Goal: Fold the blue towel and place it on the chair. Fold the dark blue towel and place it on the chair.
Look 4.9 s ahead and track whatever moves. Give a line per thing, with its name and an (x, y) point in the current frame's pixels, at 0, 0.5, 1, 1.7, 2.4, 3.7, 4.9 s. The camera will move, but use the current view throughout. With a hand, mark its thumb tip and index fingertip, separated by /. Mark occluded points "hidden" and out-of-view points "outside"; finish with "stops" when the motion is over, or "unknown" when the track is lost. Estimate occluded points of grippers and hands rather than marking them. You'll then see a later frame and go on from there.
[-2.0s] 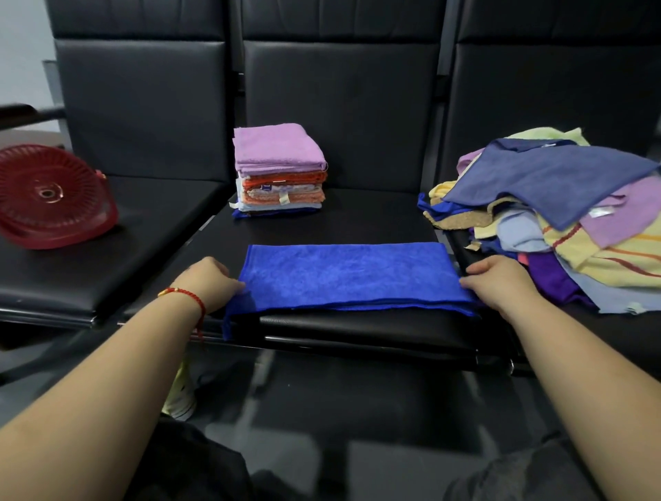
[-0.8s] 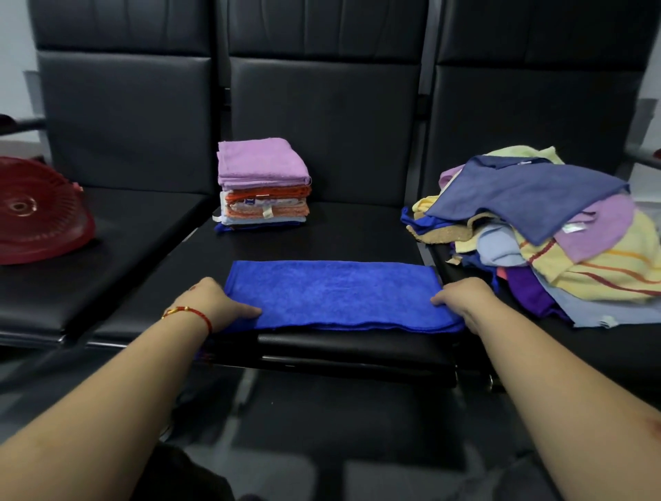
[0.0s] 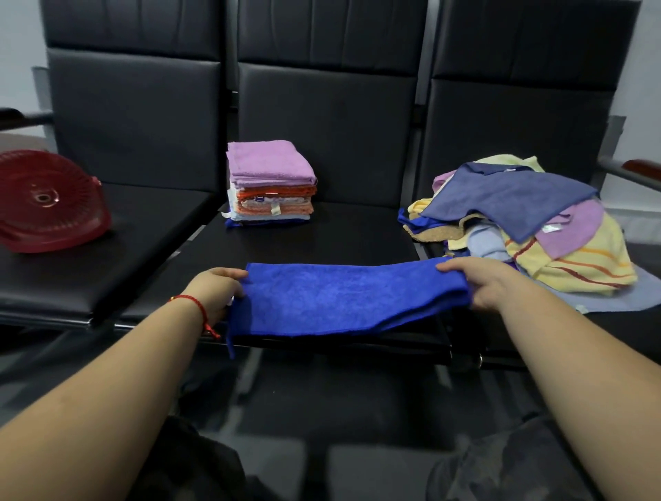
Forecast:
bright blue towel: (343, 297) (299, 302) (289, 304) (303, 282) (271, 141) (270, 156) (270, 156)
dark blue towel: (508, 196) (508, 196) (508, 196) (508, 196) (508, 196) (508, 196) (489, 192)
left hand: (239, 297)/(253, 280) (240, 282)/(254, 277) (251, 275)/(244, 265) (265, 284)/(266, 259) (238, 143)/(235, 122) (517, 230)/(509, 210) (552, 126)/(551, 132)
right hand: (437, 276)/(429, 273) (310, 241)/(309, 245) (317, 280)/(323, 275) (350, 262)/(328, 253) (315, 144)/(301, 126) (555, 241)/(555, 224) (569, 162)/(556, 164)

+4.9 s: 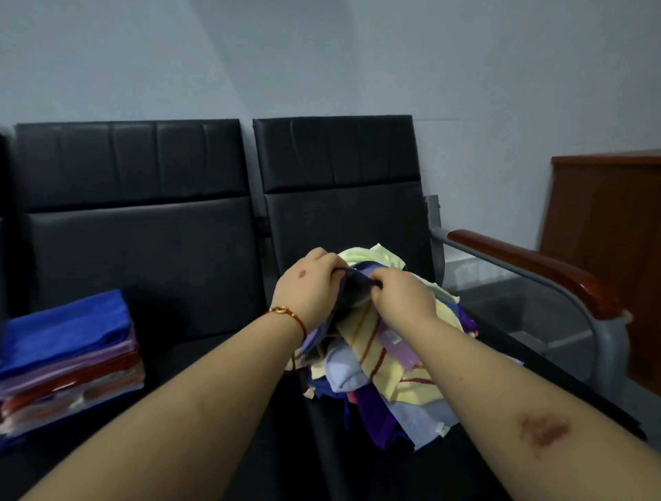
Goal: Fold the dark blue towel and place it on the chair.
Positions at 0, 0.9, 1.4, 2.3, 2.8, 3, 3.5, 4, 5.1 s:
dark blue towel: (353, 281) (211, 334) outside (237, 461) (223, 457) (216, 455) (222, 452) (229, 453) (249, 458)
left hand: (341, 262)/(346, 262) outside outside (41, 428)/(42, 430) outside outside outside outside outside
right hand: (376, 282)/(369, 281) (209, 283)/(200, 311) (239, 403)/(257, 428) (248, 372)/(245, 367) (269, 470)/(266, 470) (268, 489)/(266, 492) (267, 497)/(267, 497) outside/(171, 484) (269, 456)/(281, 457)

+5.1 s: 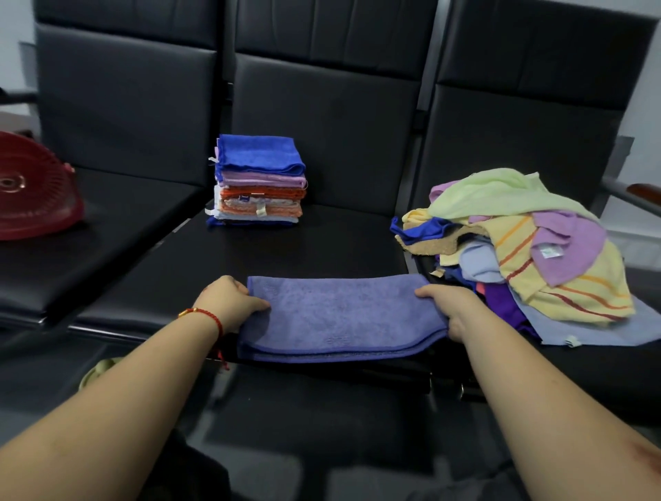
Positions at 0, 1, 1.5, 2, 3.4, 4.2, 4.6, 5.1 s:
dark blue towel: (343, 317) (305, 310) (295, 314) (295, 321) (296, 295) (263, 140) (260, 153) (256, 156)
left hand: (266, 301)/(250, 308) (243, 297)/(248, 290) (243, 281)/(244, 269) (292, 297)/(278, 274) (263, 302)/(267, 271) (235, 146)/(237, 125) (239, 144)/(224, 139) (241, 160)/(249, 189)
right hand: (412, 295)/(416, 302) (251, 304)/(252, 291) (305, 284)/(305, 267) (293, 307)/(291, 280) (323, 307)/(321, 275) (294, 152)/(287, 127) (280, 153)/(283, 158) (273, 155)/(271, 180)

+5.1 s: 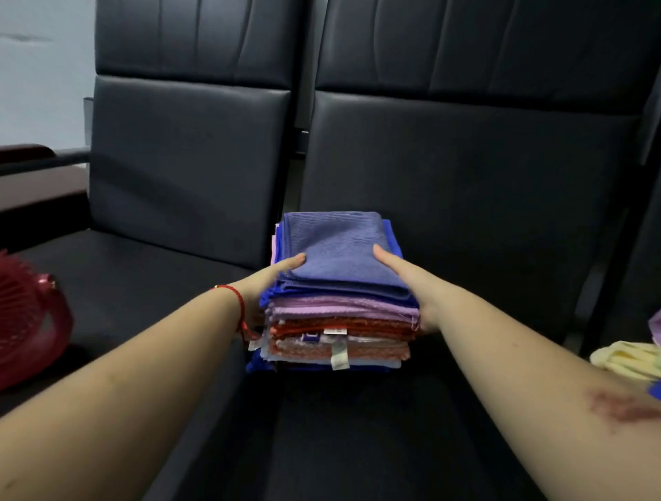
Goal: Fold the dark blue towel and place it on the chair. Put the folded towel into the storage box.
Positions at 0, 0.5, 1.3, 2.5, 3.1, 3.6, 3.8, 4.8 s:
bright blue towel: (339, 292) (357, 326) hidden (563, 460) (552, 389) hidden hidden hidden
dark blue towel: (337, 248) (348, 273) outside (508, 341) (508, 325) hidden hidden hidden
stack of folded towels: (337, 318) (350, 350) outside (529, 472) (531, 413) hidden hidden hidden
left hand: (313, 260)/(321, 298) (320, 283)/(326, 318) outside (502, 358)/(482, 388) (462, 327)/(491, 357) unknown
right hand: (365, 249)/(357, 284) (380, 277)/(375, 301) outside (569, 361)/(514, 402) (569, 332)/(535, 350) unknown

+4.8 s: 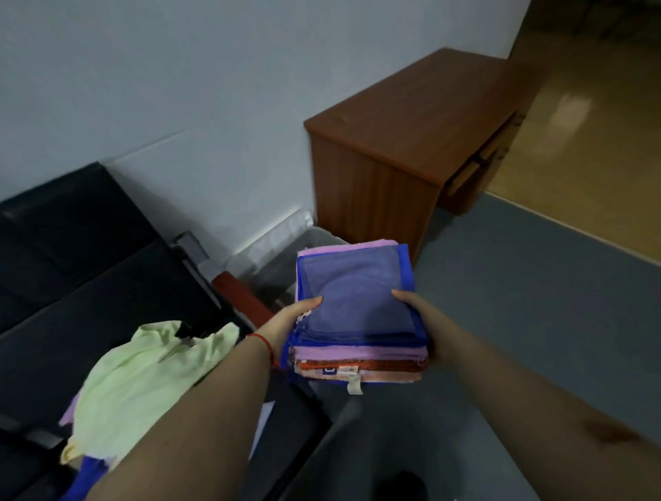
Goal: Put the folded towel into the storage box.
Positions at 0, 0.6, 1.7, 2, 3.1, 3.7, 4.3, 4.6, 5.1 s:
bright blue towel: (356, 341) (369, 250) (295, 219) (299, 250) (288, 280) (287, 280) (287, 280) hidden hidden
dark blue towel: (353, 292) (359, 216) (277, 210) (284, 246) (287, 298) stops
stack of folded towels: (356, 350) (371, 251) (298, 221) (303, 254) (288, 299) (293, 297) stops
left hand: (325, 304)/(334, 312) (344, 219)/(348, 226) (267, 214)/(273, 212) (275, 251)/(281, 249) (280, 299)/(267, 309) (293, 302)/(274, 297) (284, 246)/(273, 252) (275, 205)/(266, 214) (286, 188)/(275, 194)
right hand: (383, 296)/(379, 303) (381, 202)/(378, 212) (288, 194)/(287, 202) (290, 232)/(291, 240) (292, 292)/(290, 286) (295, 298)/(280, 288) (294, 238)/(296, 231) (287, 194)/(291, 187) (299, 180)/(300, 172)

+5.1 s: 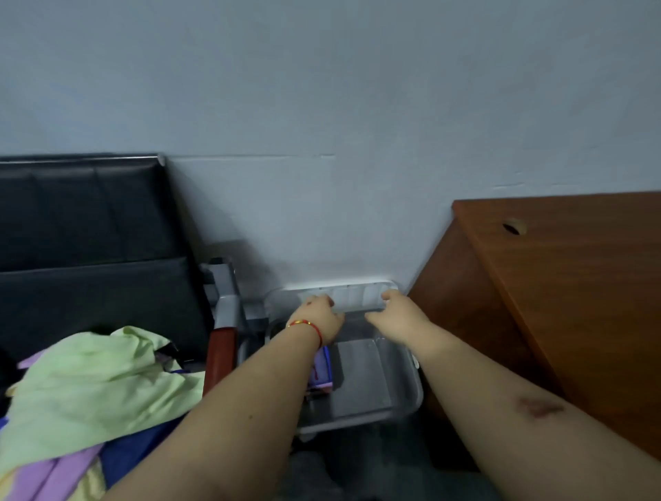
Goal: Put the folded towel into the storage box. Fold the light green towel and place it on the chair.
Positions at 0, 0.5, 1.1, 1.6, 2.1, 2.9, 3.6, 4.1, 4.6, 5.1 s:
light green towel: (93, 390) (93, 390) (93, 390) (93, 390) (96, 387) (3, 374) outside outside outside outside
left hand: (341, 312)/(328, 301) (340, 427)/(323, 401) (80, 481)/(78, 450) outside (49, 451)/(62, 433) outside outside outside outside outside
right hand: (366, 313)/(383, 293) (387, 436)/(397, 392) (153, 472)/(182, 432) (17, 476)/(50, 452) (79, 448)/(92, 416) outside outside outside outside outside

